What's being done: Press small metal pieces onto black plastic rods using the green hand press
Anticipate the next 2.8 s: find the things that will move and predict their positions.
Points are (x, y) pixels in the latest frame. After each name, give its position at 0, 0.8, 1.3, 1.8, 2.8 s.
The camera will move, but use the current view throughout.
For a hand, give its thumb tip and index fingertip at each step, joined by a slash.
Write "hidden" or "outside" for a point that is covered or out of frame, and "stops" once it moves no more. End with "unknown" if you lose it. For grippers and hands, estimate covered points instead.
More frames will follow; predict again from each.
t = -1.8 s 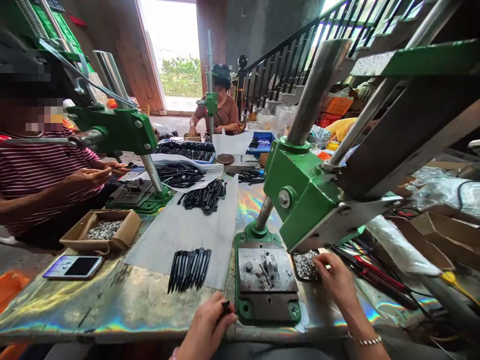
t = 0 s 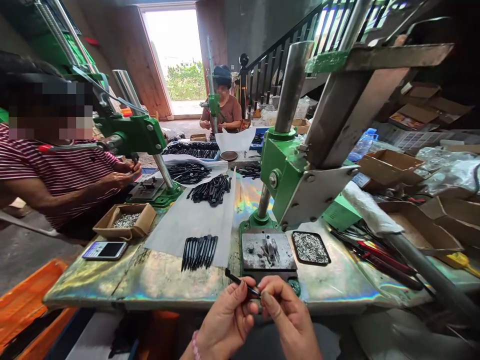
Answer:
black plastic rod: (241, 283) (240, 282) (246, 272) (255, 232) (274, 249)
small silver metal piece: (257, 291) (255, 288) (264, 278) (272, 243) hidden
left hand: (245, 285)/(251, 281) (246, 282)/(249, 279) (253, 270)/(255, 272) (265, 233)/(265, 238) (277, 237)/(277, 246)
right hand: (267, 292)/(262, 303) (264, 293)/(258, 297) (275, 283)/(272, 283) (283, 269)/(280, 275) (285, 269)/(280, 275)

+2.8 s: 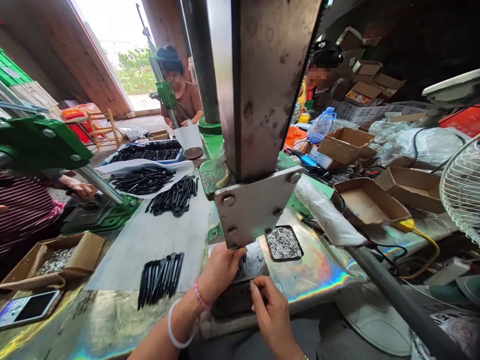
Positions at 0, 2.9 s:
black plastic rod: (241, 263) (242, 249)
left hand: (243, 248)/(245, 258) (250, 259)/(251, 266)

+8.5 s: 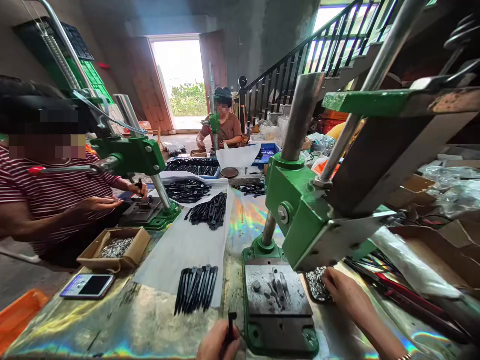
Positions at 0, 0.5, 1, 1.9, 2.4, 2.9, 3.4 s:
black plastic rod: hidden hidden (244, 334) (251, 322) (251, 321) (256, 282) (284, 285)
small silver metal piece: hidden (326, 271) (319, 302) (268, 333) (270, 331) (276, 296) hidden
right hand: (324, 276)/(328, 285) (328, 273)/(328, 277) (321, 298)/(321, 305) (277, 331)/(275, 348) (276, 337)/(275, 350) (291, 320)/(289, 330) (291, 314)/(289, 327)

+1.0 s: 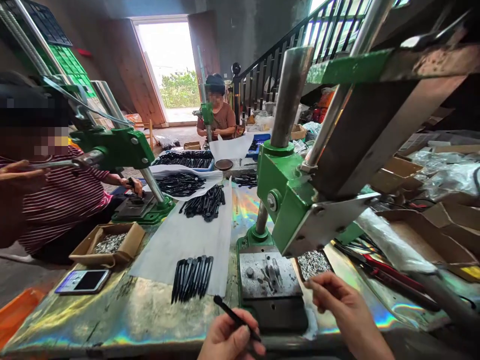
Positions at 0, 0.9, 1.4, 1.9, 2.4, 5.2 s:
black plastic rod: (235, 318) (243, 306) (243, 305) (247, 270) (275, 271) (280, 257)
small silver metal piece: (307, 284) (258, 315) (260, 313) (267, 281) hidden hidden
left hand: (248, 323)/(252, 322) (247, 310)/(254, 305) (249, 308)/(255, 305) (257, 271)/(258, 272) (279, 258)/(277, 268) (277, 265)/(280, 270)
right hand: (309, 280)/(309, 287) (266, 313)/(264, 328) (266, 318)/(265, 330) (281, 302)/(279, 311) (282, 296)/(280, 308) unknown

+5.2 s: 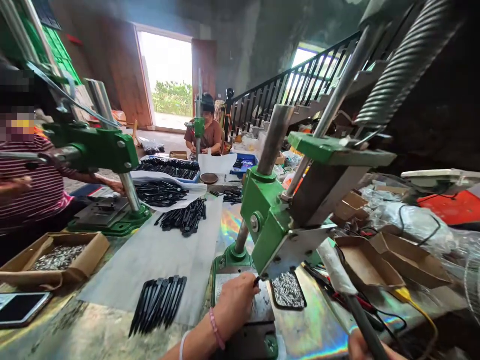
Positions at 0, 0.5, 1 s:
left hand: (254, 288)/(256, 294) (253, 288)/(256, 291) (267, 288)/(264, 299)

